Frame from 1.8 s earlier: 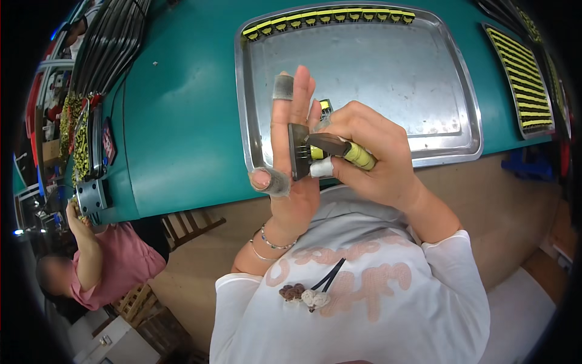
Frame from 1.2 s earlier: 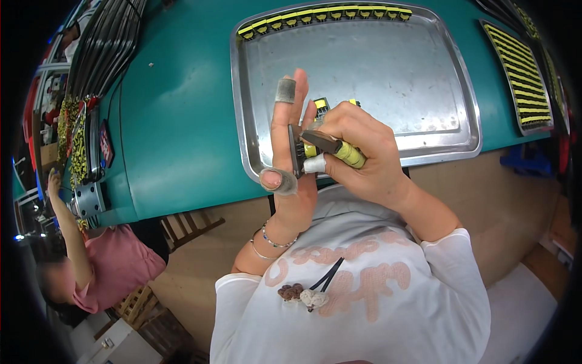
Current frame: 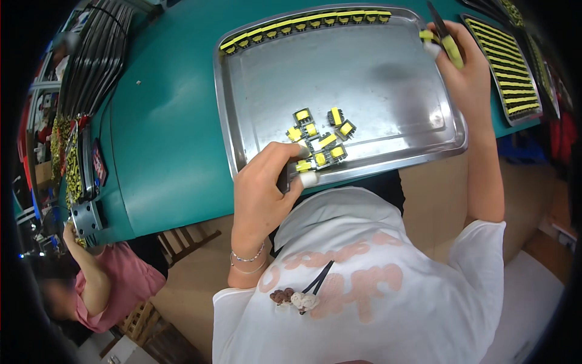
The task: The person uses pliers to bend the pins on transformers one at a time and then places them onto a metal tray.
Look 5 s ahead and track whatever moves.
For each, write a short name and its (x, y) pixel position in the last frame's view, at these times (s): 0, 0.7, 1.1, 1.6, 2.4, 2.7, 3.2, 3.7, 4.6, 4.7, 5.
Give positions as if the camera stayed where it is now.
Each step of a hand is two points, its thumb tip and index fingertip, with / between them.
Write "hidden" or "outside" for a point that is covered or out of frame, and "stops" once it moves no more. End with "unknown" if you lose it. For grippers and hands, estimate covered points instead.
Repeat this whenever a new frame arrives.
needle-nose pliers with yellow-taped handles: (447, 38) (393, 4) (404, 23) (285, 162) (307, 153) (311, 150) (317, 141) (299, 146) (271, 190) (271, 193) (275, 187)
dark square metal plate: (284, 177) (237, 158) (213, 161) (205, 181) (232, 182) (231, 181) (237, 179) (228, 186) (220, 191) (223, 194) (233, 194)
small yellow and black transformer: (426, 36) (396, 17) (388, 19) stops
small yellow and black transformer: (304, 166) (267, 144) (240, 142) (232, 162) (256, 157) (257, 157) (265, 156) (273, 167) (246, 182) (247, 184) (253, 191)
left hand: (297, 175)/(299, 153) (262, 146)/(263, 132) (236, 146)/(238, 122) (229, 169)/(235, 143) (266, 166)/(250, 147) (263, 166)/(252, 144) (266, 163)/(256, 140) (241, 166)/(253, 142) (170, 202)/(209, 128) (174, 208)/(211, 129) (179, 217)/(226, 127)
right hand: (440, 49)/(436, 25) (397, 3)/(397, 1) (402, 41)/(395, 26) (298, 170)/(283, 154) (324, 162)/(312, 147) (325, 159)/(316, 142) (313, 155)/(314, 138) (279, 174)/(265, 153) (278, 194)/(241, 174) (279, 195)/(242, 176) (280, 193)/(257, 180)

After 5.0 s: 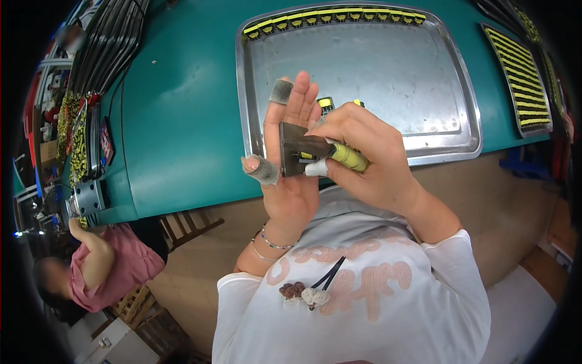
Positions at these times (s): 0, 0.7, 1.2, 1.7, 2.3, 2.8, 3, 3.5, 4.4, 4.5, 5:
needle-nose pliers with yellow-taped handles: (334, 150) (340, 148) (294, 148) (283, 171) (280, 209) (281, 204) (296, 216) (354, 111) (163, 91) (146, 95) (135, 100)
dark square metal plate: (292, 149) (292, 147) (237, 194) (201, 197) (211, 183) (218, 173) (220, 169) (197, 190) (175, 211) (164, 215) (153, 205)
small yellow and black transformer: (307, 153) (311, 149) (312, 148) (312, 147) (320, 157) (327, 165) (333, 172) (356, 121) (299, 61) (277, 53) (248, 53)
small yellow and black transformer: (312, 122) (312, 122) (312, 122) (312, 122) (312, 122) (312, 122) (312, 122) (301, 130) (283, 145) (282, 145) (278, 144)
left hand: (227, 164)/(283, 80) (304, 170)/(267, 83) (310, 196)/(160, 127) (224, 208)/(178, 120) (222, 160)/(274, 138) (223, 156)/(269, 131) (193, 147)/(236, 120) (289, 140)/(297, 101) (174, 198)/(170, 182) (165, 202)/(160, 188) (152, 195)/(148, 186)
right hand: (335, 159)/(318, 138) (334, 161)/(311, 145) (276, 187)/(254, 154) (259, 206)/(243, 169) (289, 201)/(250, 191) (289, 192)/(247, 179) (302, 203)/(255, 189) (315, 146)/(317, 107) (163, 116)/(164, 101) (149, 107)/(143, 93) (143, 103)/(132, 95)

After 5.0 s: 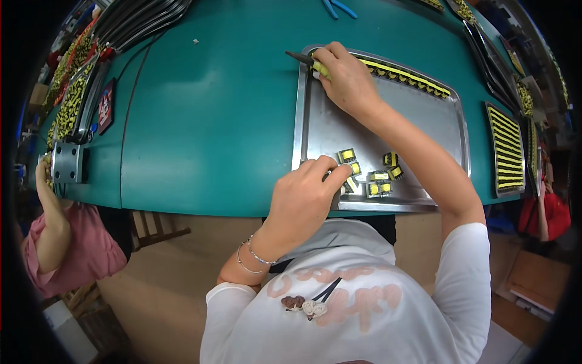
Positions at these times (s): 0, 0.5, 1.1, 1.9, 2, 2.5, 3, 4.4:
needle-nose pliers with yellow-taped handles: (313, 63) (409, 90) (468, 167) (480, 169) (479, 167) (473, 170) (478, 170) (471, 172)
dark square metal plate: (336, 197) (354, 178) (456, 152) (469, 159) (467, 160) (460, 166) (467, 164) (463, 174)
small yellow and black transformer: (315, 72) (323, 62) stops
small yellow and black transformer: (374, 168) (364, 161) (465, 149) (474, 157) (472, 158) (466, 166) stops
left hand: (332, 186)/(344, 174) (353, 176)/(367, 154) (471, 153)/(461, 133) (480, 161)/(470, 147) (479, 159)/(468, 146) (471, 166)/(464, 155) (478, 165)/(468, 151) (471, 170)/(466, 157)
right hand: (322, 73)/(318, 56) (405, 98)/(407, 93) (469, 175)/(471, 158) (480, 175)/(482, 163) (480, 174)/(482, 162) (473, 174)/(476, 164) (477, 176)/(479, 165) (472, 177)/(475, 169)

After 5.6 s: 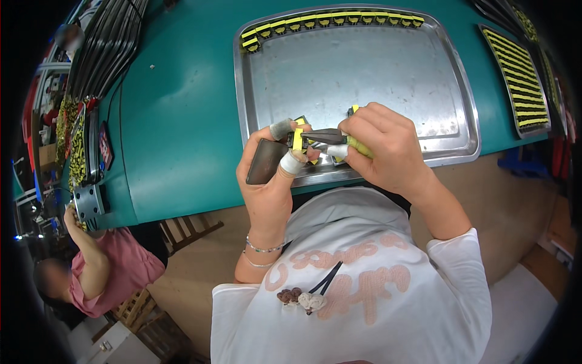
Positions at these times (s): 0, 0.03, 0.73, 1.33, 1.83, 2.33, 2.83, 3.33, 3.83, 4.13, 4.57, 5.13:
needle-nose pliers with yellow-taped handles: (346, 138) (348, 138) (346, 124) (341, 135) (320, 171) (314, 169) (294, 193) (330, 177) (249, 68) (215, 62) (200, 70) (224, 65)
dark square metal plate: (266, 162) (266, 162) (269, 167) (252, 156) (259, 165) (267, 171) (263, 161) (190, 174) (257, 190) (248, 199) (234, 204) (217, 194)
small yellow and black transformer: (297, 139) (298, 139) (313, 140) (310, 138) (306, 149) (306, 156) (310, 171) (350, 142) (303, 52) (272, 44) stops
small yellow and black transformer: hidden hidden hidden hidden hidden hidden hidden (260, 178) (250, 183) (239, 192) (223, 199) (221, 194)
left hand: (302, 152)/(288, 125) (301, 152)/(288, 125) (290, 141)/(299, 119) (184, 160)/(242, 92) (193, 182)/(247, 89) (215, 189)/(264, 100) (233, 160)/(276, 119) (206, 150)/(220, 132) (258, 184)/(259, 171) (251, 194)/(248, 179) (240, 202)/(233, 185) (233, 189)/(228, 168)
right hand: (347, 145)/(350, 136) (351, 146)/(350, 133) (333, 148)/(312, 137) (305, 164)/(301, 131) (316, 173)/(289, 149) (313, 175)/(286, 157) (299, 179)/(267, 172) (316, 168)/(289, 156) (259, 76)/(244, 57) (223, 65)/(212, 53) (208, 72)/(198, 62) (231, 68)/(223, 56)

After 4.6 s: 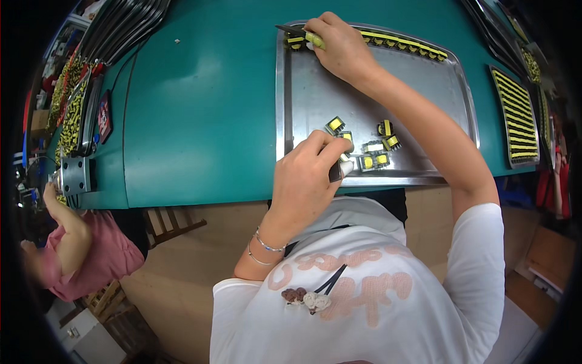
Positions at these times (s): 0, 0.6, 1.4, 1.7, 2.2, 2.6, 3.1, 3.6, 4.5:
needle-nose pliers with yellow-taped handles: (307, 35) (332, 41) (394, 113) (414, 129) (441, 127) (449, 129) (450, 126) (449, 128) (457, 108)
dark square metal plate: (335, 171) (330, 156) (308, 137) (351, 124) (404, 127) (424, 129) (428, 126) (422, 126) (406, 115)
small yellow and black transformer: (345, 159) (365, 149) (356, 126) (401, 114) (447, 109) (465, 112) (467, 109) (461, 108) (467, 113)
left hand: (336, 172)/(346, 150) (353, 152)/(347, 131) (328, 124)/(339, 108) (377, 116)/(378, 102) (431, 125)/(412, 98) (445, 129)/(430, 104) (447, 126)/(433, 102) (442, 124)/(428, 102) (420, 98)/(414, 91)
right hand: (316, 41)/(309, 28) (339, 47)/(334, 33) (394, 127)/(390, 109) (420, 139)/(415, 123) (445, 137)/(443, 119) (451, 137)/(453, 121) (453, 134)/(455, 120) (451, 137)/(453, 122) (452, 121)/(438, 110)

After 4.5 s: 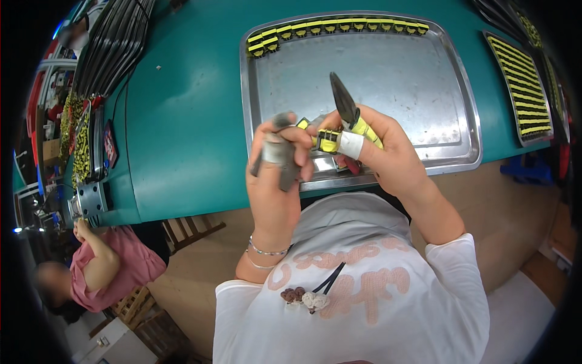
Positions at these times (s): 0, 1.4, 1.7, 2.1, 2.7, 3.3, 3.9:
needle-nose pliers with yellow-taped handles: (354, 120) (316, 167) (312, 182) (315, 178) (237, 66) (224, 75) (267, 143)
dark square metal plate: (259, 160) (279, 163) (284, 155) (253, 152) (253, 170) (240, 180) (208, 183)
small yellow and black transformer: (327, 141) (309, 165) (317, 165) (328, 166) (289, 49) (280, 49) (281, 46)
small yellow and black transformer: (304, 125) (304, 125) (304, 125) (304, 125) (304, 135) (305, 138) (285, 141)
left hand: (268, 138)/(287, 118) (234, 170)/(285, 101) (244, 145)/(298, 110) (243, 139)/(264, 114) (245, 165)/(253, 143) (240, 179)/(235, 158) (235, 177)/(223, 155)
right hand: (338, 145)/(324, 132) (318, 173)/(299, 156) (318, 171)/(292, 160) (317, 166)/(292, 153) (241, 65)/(243, 58) (229, 72)/(230, 64) (274, 154)/(268, 135)

